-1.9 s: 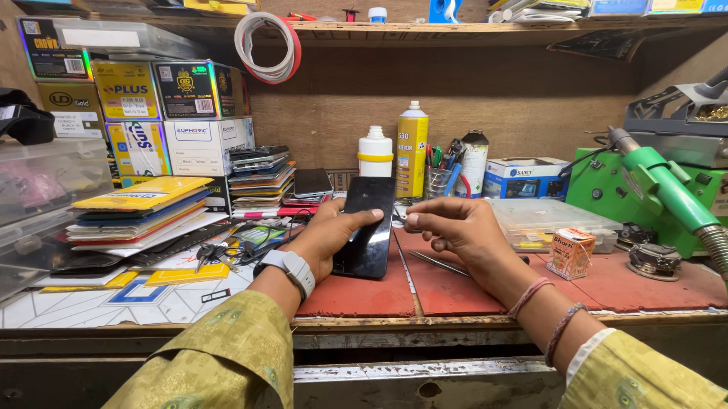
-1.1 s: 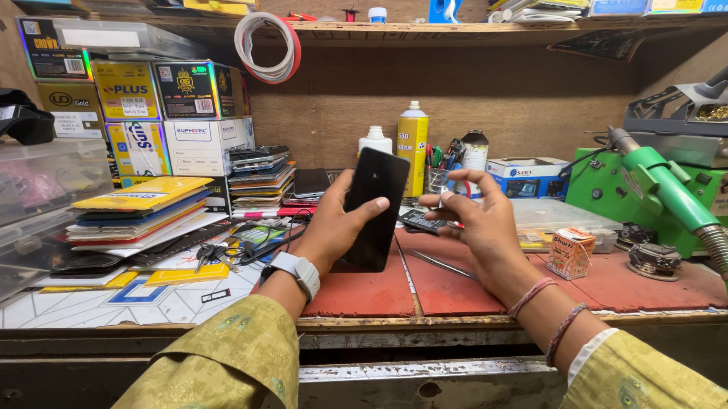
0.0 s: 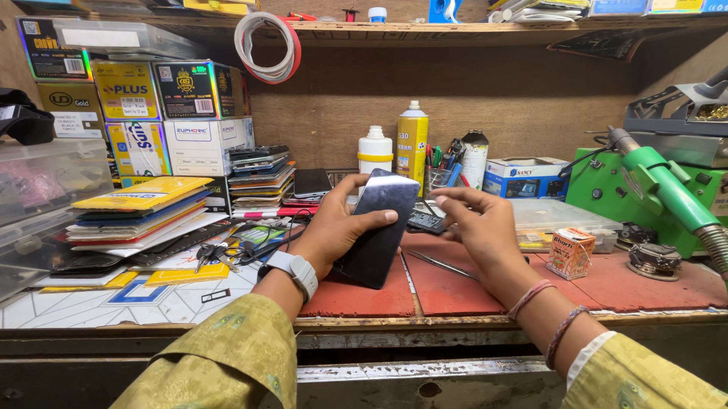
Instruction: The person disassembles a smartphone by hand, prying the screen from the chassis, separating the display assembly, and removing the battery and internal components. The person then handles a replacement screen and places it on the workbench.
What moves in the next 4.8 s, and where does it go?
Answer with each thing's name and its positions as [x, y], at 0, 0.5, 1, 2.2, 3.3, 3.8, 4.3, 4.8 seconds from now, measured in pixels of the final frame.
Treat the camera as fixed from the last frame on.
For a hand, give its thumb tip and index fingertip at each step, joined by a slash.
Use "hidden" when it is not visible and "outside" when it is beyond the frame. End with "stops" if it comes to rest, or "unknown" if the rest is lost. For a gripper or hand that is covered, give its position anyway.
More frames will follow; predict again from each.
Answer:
left hand: [392, 217]/[378, 183] [401, 222]/[395, 181] [404, 223]/[399, 183] [409, 224]/[399, 176] [406, 226]/[399, 188] [399, 228]/[402, 193] [399, 234]/[401, 200] [399, 233]/[403, 202]

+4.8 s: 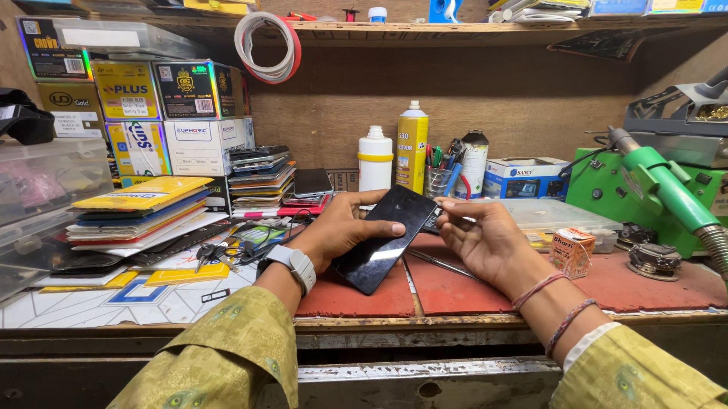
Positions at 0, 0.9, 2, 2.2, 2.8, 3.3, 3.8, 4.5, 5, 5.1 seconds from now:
left hand: [399, 233]/[404, 202] [399, 232]/[403, 205] [419, 231]/[409, 192] [423, 231]/[409, 188] [417, 229]/[405, 188] [426, 217]/[409, 179] [429, 219]/[414, 180] [431, 222]/[416, 183] [435, 212]/[438, 180] [432, 212]/[436, 181]
right hand: [448, 202]/[438, 202] [447, 201]/[435, 201] [441, 211]/[435, 207] [444, 211]/[436, 206] [440, 211]/[432, 207] [443, 203]/[437, 200] [448, 198]/[442, 194] [448, 197]/[441, 191] [452, 192]/[441, 186] [451, 191]/[440, 185]

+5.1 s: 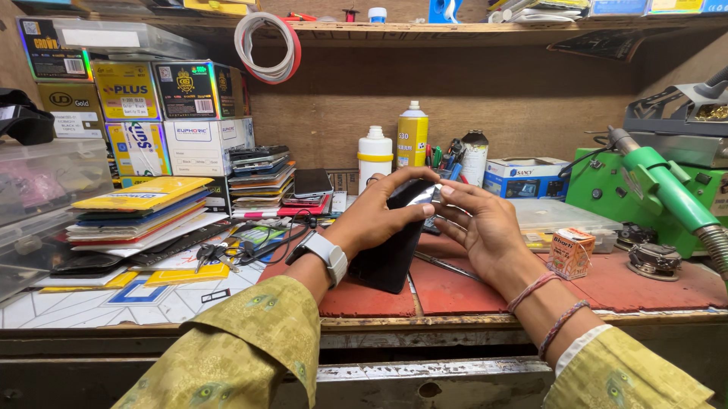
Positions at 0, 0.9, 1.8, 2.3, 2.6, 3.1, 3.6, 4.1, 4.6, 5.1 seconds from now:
left hand: [431, 210]/[436, 179] [434, 210]/[435, 178] [433, 215]/[429, 184] [436, 215]/[431, 186] [435, 214]/[432, 184] [432, 219]/[434, 193] stops
right hand: [451, 189]/[440, 184] [448, 190]/[439, 183] [448, 192]/[439, 188] [449, 192]/[441, 185] [447, 191]/[441, 185] [452, 198]/[445, 194] [448, 200]/[440, 196] [448, 196]/[440, 189] [450, 196]/[448, 194] [443, 203]/[438, 197]

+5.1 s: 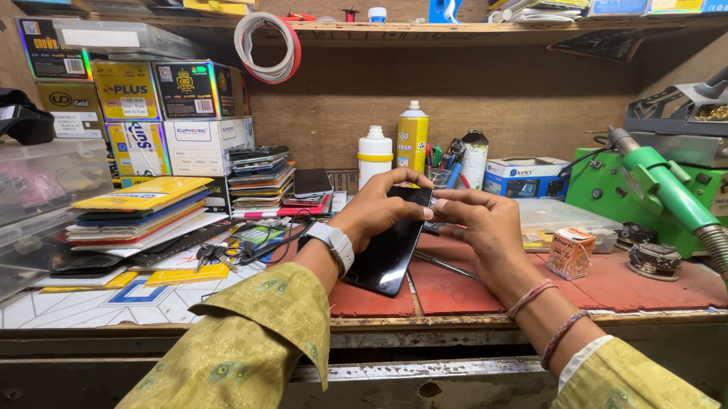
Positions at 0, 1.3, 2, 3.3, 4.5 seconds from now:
smartphone chassis: [388, 240] [386, 240] [384, 239] [371, 233] [388, 232]
smartphone display panel: [388, 240] [385, 238] [381, 238] [369, 232] [381, 232]
small thin metal blade: [433, 202] [428, 210] [426, 217] [435, 220] hidden
left hand: [428, 217]/[430, 190] [424, 212]/[427, 192] [423, 214]/[422, 195] [397, 191]/[389, 182] [396, 179]/[388, 173]
right hand: [443, 203]/[438, 197] [441, 212]/[434, 204] [437, 218]/[432, 214] [447, 222]/[441, 221] [406, 217]/[387, 222]

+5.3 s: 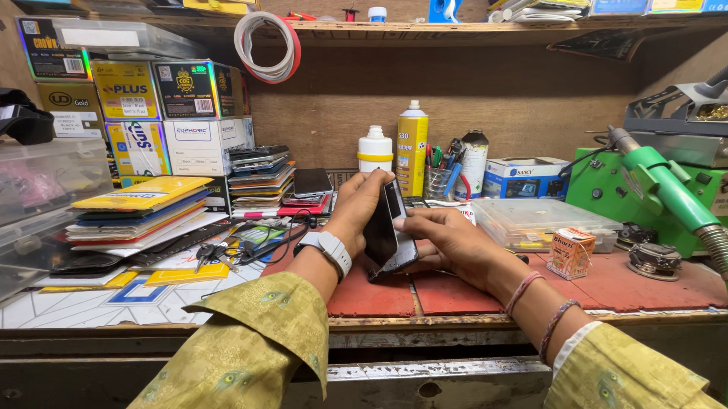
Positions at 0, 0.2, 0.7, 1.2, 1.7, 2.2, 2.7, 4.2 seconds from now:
smartphone chassis: [396, 231] [397, 230] [409, 221] [381, 214] [393, 232] [394, 235] [399, 236] [402, 239]
smartphone display panel: [379, 229] [374, 227] [399, 219] [368, 218] [371, 236] [374, 237] [377, 241] [379, 241]
left hand: [388, 173]/[389, 182] [379, 170]/[388, 173] [411, 196]/[390, 192] [366, 188]/[401, 198] [379, 190]/[409, 203] [383, 190]/[413, 199] [394, 200]/[412, 206] [384, 215]/[392, 212]
right hand: [403, 225]/[393, 228] [405, 234]/[395, 227] [414, 216]/[404, 215] [414, 214]/[406, 205] [405, 224]/[402, 203] [402, 224]/[394, 200] [409, 211]/[413, 209] [404, 217]/[418, 208]

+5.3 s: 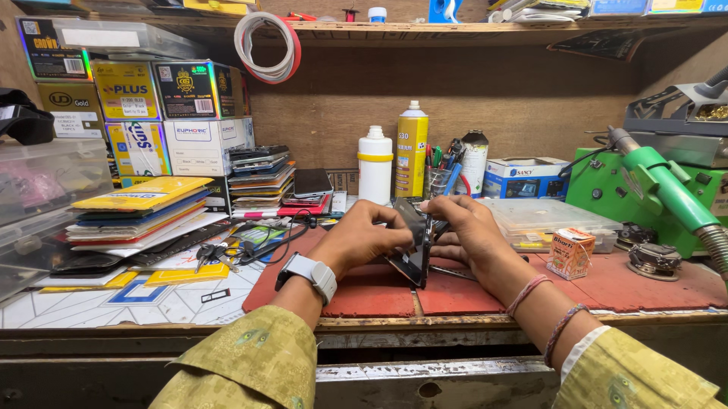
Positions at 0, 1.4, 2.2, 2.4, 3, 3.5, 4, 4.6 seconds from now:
smartphone chassis: [414, 241] [423, 236] stops
smartphone display panel: [400, 244] [409, 223] [413, 221] [411, 221] [407, 225] [397, 228] [384, 221] [379, 220]
left hand: [410, 240]/[406, 245] [404, 233]/[414, 234] [408, 228]/[400, 220] [399, 232]/[397, 218] [407, 231]/[400, 229] [405, 220]/[386, 193] [389, 231]/[385, 215] [386, 228]/[385, 209]
right hand: [428, 205]/[430, 207] [440, 205]/[443, 185] [445, 204]/[443, 184] [443, 204]/[442, 185] [441, 204]/[449, 180] [442, 207]/[438, 189] [431, 223]/[431, 205] [429, 222]/[428, 204]

